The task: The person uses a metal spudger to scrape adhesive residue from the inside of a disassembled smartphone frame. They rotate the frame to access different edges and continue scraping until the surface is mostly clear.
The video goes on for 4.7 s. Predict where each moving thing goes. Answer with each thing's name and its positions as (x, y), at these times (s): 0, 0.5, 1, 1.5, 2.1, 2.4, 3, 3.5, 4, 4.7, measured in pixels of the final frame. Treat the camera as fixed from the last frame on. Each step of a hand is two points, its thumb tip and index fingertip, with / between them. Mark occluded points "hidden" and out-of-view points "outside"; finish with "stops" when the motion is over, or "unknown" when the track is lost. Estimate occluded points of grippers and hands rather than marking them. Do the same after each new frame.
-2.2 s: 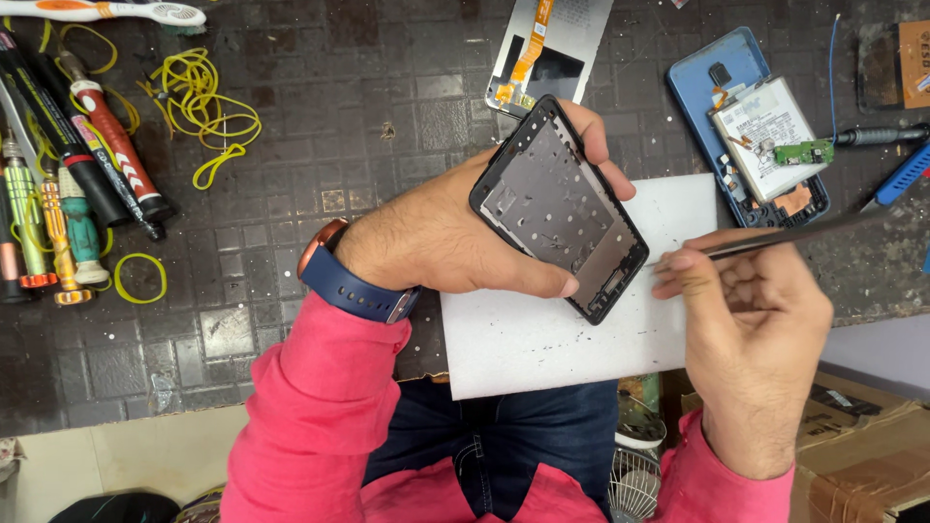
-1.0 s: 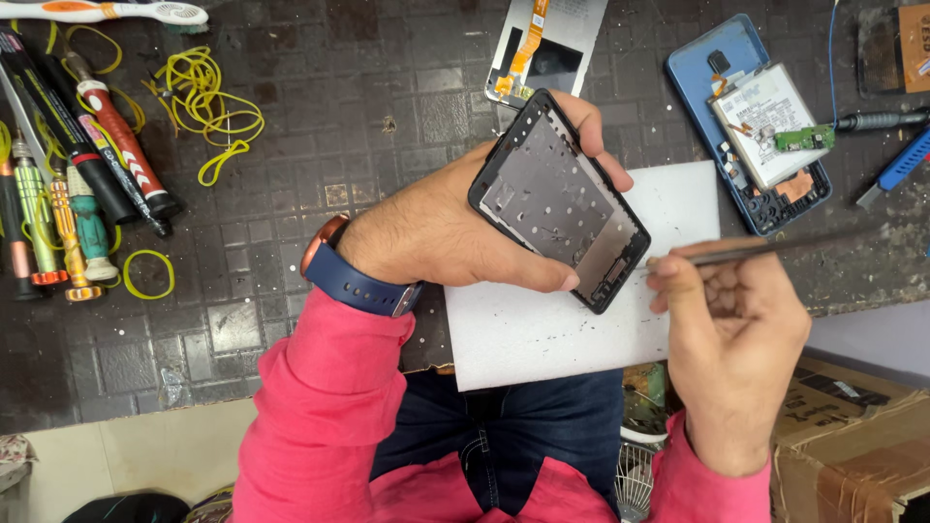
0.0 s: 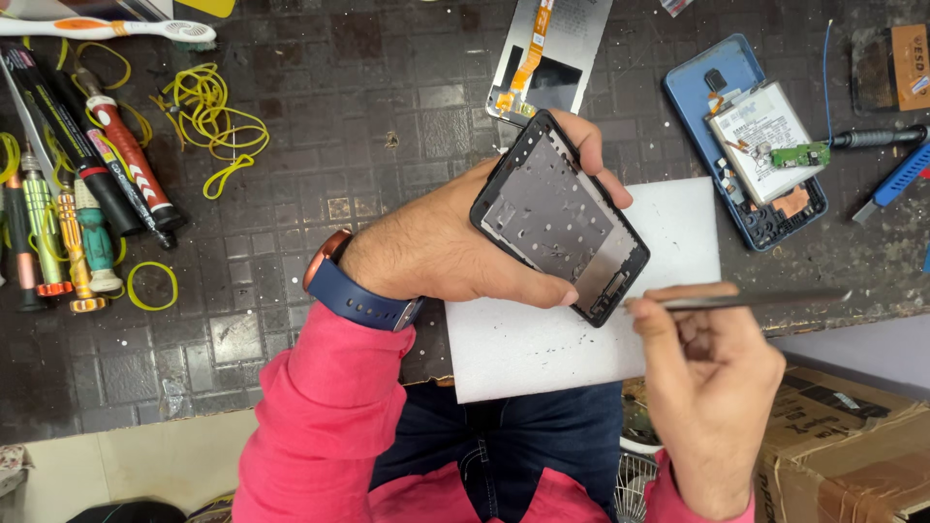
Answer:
black smartphone frame: (561, 218) (566, 214) (563, 217) (565, 212) (565, 213) (568, 209) (566, 214) (562, 218) (572, 233) (511, 246)
metal tweezers (scraping tool): (735, 301) (713, 324) (668, 352) (597, 355) (621, 356) (621, 340) (679, 392) (659, 359) (776, 326) (829, 324)
left hand: (562, 299)/(586, 180) (568, 300)/(594, 179) (568, 300)/(586, 177) (568, 296)/(589, 176) (569, 298)/(586, 173) (570, 296)/(587, 175) (564, 297)/(586, 174) (564, 301)/(594, 171) (575, 324)/(589, 192) (521, 228)/(574, 189)
right hand: (642, 303)/(652, 298) (612, 333)/(622, 330) (626, 332)/(649, 311) (626, 360)/(615, 321) (629, 340)/(626, 325) (607, 322)/(622, 315) (650, 327)/(650, 331) (637, 319)/(641, 319) (715, 299)/(692, 308) (752, 320)/(728, 315)

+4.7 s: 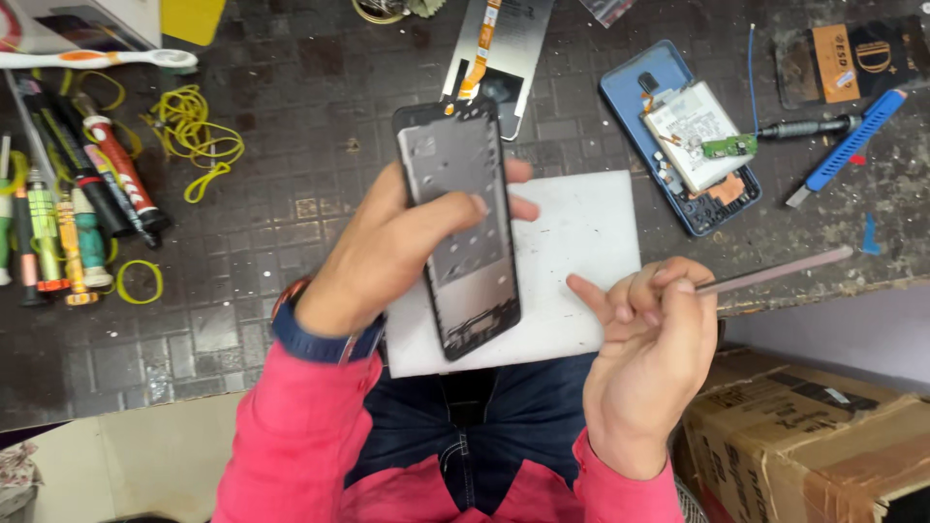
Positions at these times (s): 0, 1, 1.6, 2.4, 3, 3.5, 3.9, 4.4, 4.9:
black smartphone frame: (459, 227) (487, 280) (482, 247) (482, 242) (483, 245) (479, 242) stops
metal tweezers (scraping tool): (741, 282) (677, 235) (631, 235) (618, 249) (599, 197) (629, 246) (586, 231) (538, 214) (583, 205)
left hand: (464, 208)/(511, 177) (494, 239)/(472, 216) (487, 209)/(468, 182) (487, 206)/(464, 180) (489, 207)/(461, 181) (488, 202)/(467, 174) (481, 200)/(464, 163) stops
right hand: (680, 286)/(659, 283) (618, 234)/(623, 226) (579, 244)/(574, 238) (557, 251)/(562, 248) (542, 212)/(546, 205) (591, 250)/(573, 256) (522, 227)/(529, 218) (534, 224)/(536, 226) (550, 223)/(552, 219)

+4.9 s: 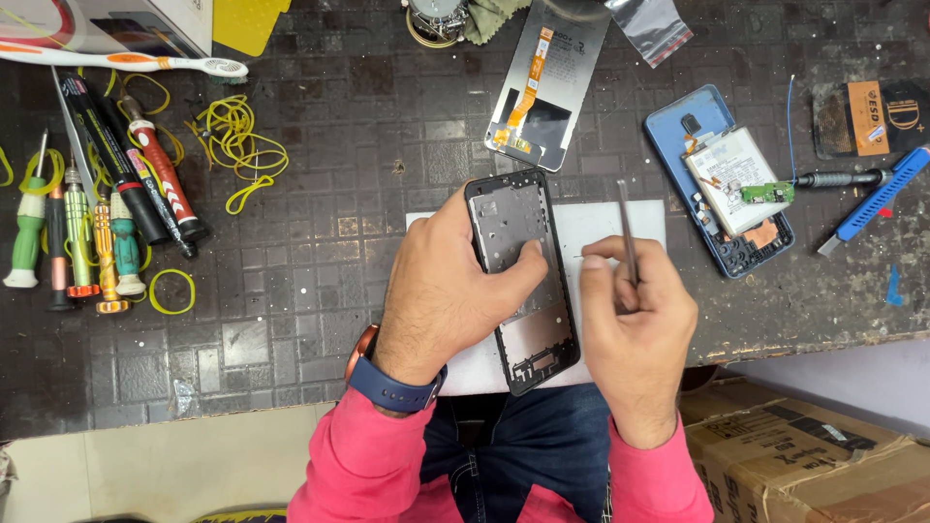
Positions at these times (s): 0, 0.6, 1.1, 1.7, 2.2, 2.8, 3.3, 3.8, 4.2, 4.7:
black smartphone frame: (522, 280) (519, 283) (522, 282) (526, 281) (534, 302) (527, 311) stops
metal tweezers (scraping tool): (631, 247) (580, 240) (596, 220) (758, 239) (743, 256) (703, 195) (671, 203) (669, 212) (671, 217) (667, 222)
left hand: (535, 245)/(516, 198) (533, 246)/(512, 200) (531, 245)/(511, 204) (535, 242)/(526, 203) (535, 256)/(527, 190) (538, 266)/(533, 213) stops
right hand: (594, 262)/(595, 257) (565, 257)/(576, 264) (595, 242)/(594, 243) (745, 257)/(694, 280) (699, 242)/(692, 229) (625, 212)/(636, 196) (610, 220)/(613, 204) (598, 231)/(603, 225) (600, 234)/(603, 229) (595, 236)/(599, 233)

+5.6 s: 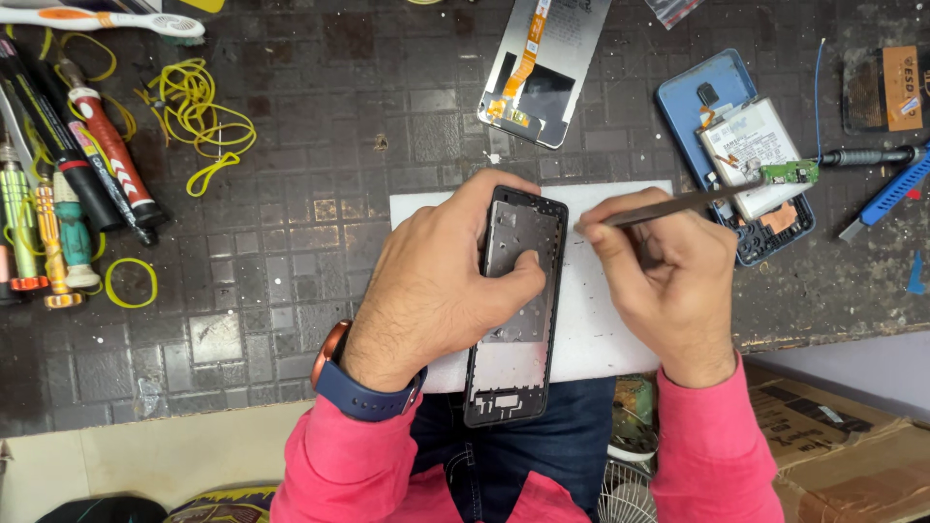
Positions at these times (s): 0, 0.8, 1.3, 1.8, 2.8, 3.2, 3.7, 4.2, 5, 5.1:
metal tweezers (scraping tool): (670, 208) (662, 205) (604, 217) (553, 227) (587, 187) (588, 187) (579, 207) (567, 191) stops
right hand: (592, 219)/(593, 213) (577, 232)/(580, 223) (611, 220)/(610, 217) (574, 234)/(580, 227) (565, 237)/(586, 206) (585, 213)/(591, 198) (575, 238)/(588, 222) (569, 221)/(583, 196) (567, 217)/(586, 196) (572, 212)/(586, 198)

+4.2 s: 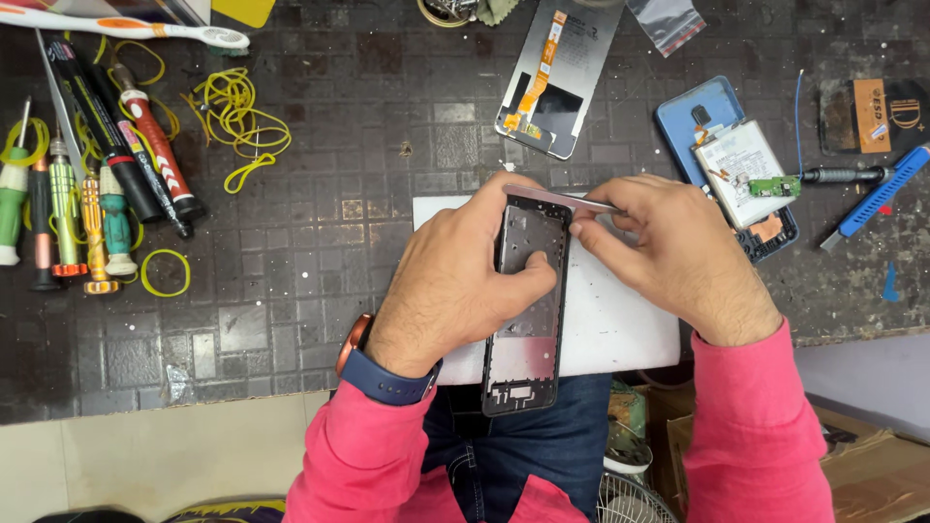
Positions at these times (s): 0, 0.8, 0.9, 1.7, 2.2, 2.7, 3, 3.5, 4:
metal tweezers (scraping tool): (574, 202) (568, 201) (569, 202) (711, 321) (697, 357) (664, 414) (660, 411) (658, 418) (658, 421)
left hand: (545, 258)/(533, 191) (540, 265)/(529, 196) (544, 261)/(531, 192) (536, 240)/(527, 180) stops
right hand: (577, 229)/(589, 207) (576, 224)/(592, 207) (580, 221)/(591, 209) (691, 313)/(669, 309) (646, 342)/(653, 322) (623, 384)/(659, 383) (622, 381)/(655, 381) (614, 385)/(652, 386) (612, 379)/(645, 380)

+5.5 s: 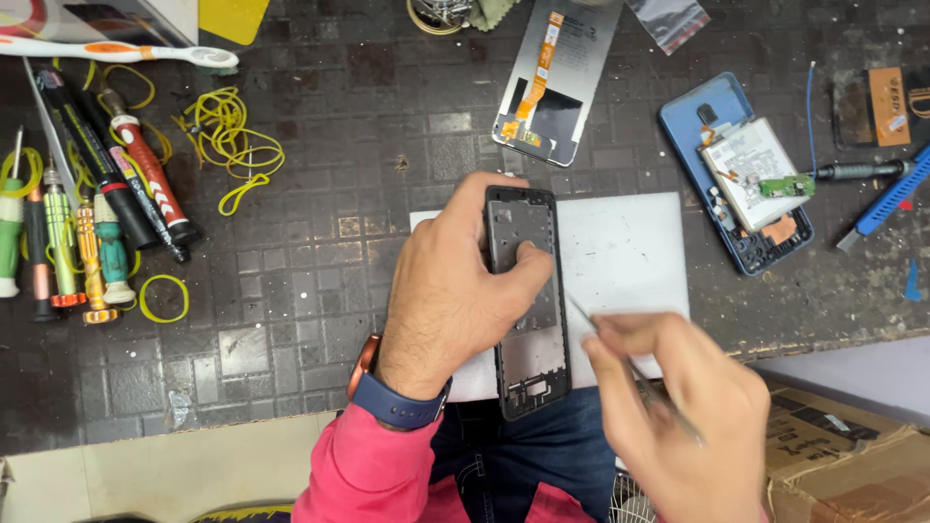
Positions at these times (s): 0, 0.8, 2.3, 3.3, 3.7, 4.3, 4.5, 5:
black smartphone frame: (529, 301) (532, 301) (529, 241) (466, 342) (466, 337) stops
metal tweezers (scraping tool): (636, 372) (634, 254) (682, 222) (659, 298) (667, 402) (656, 394) (674, 376) (673, 377)
left hand: (529, 245)/(519, 190) (532, 246)/(519, 188) (543, 277)/(510, 170) (521, 379)/(483, 275) (519, 373)/(480, 278) stops
right hand: (598, 339)/(619, 344) (583, 219)/(604, 229) (643, 188)/(637, 181) (609, 280)/(612, 253) (610, 364)/(624, 355) (602, 358)/(613, 346) (617, 348)/(619, 337) (612, 350)/(624, 339)

